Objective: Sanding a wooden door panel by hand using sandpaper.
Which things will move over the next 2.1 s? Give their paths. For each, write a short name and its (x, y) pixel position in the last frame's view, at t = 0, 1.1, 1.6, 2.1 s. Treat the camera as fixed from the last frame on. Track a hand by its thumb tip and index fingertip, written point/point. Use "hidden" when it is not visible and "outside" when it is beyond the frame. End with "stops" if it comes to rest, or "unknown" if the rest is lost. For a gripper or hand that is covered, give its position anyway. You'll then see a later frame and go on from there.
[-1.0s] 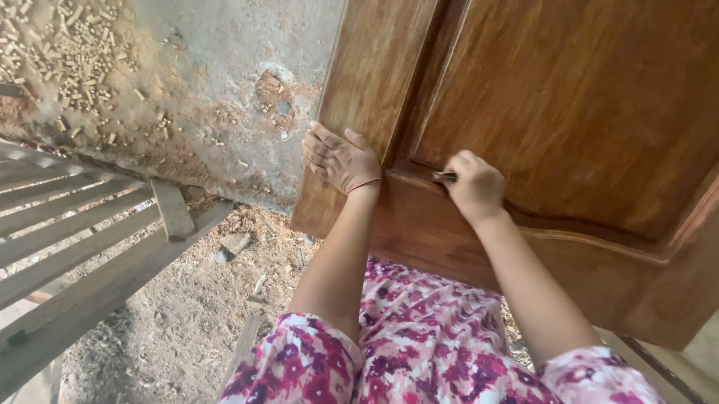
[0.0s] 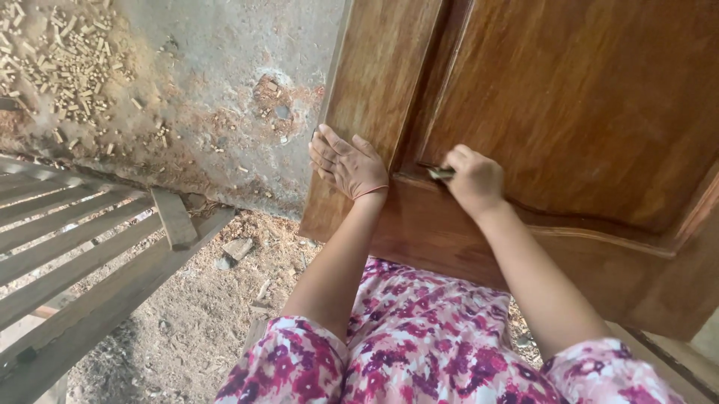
folded brown sandpaper: (440, 173) (454, 180) (468, 211) (715, 277)
left hand: (358, 136)/(319, 127) (428, 186)/(426, 165) (410, 163)/(411, 175) (249, 123)/(266, 139)
right hand: (445, 155)/(450, 168) (446, 182)/(462, 186) (461, 208)/(471, 209) (713, 272)/outside

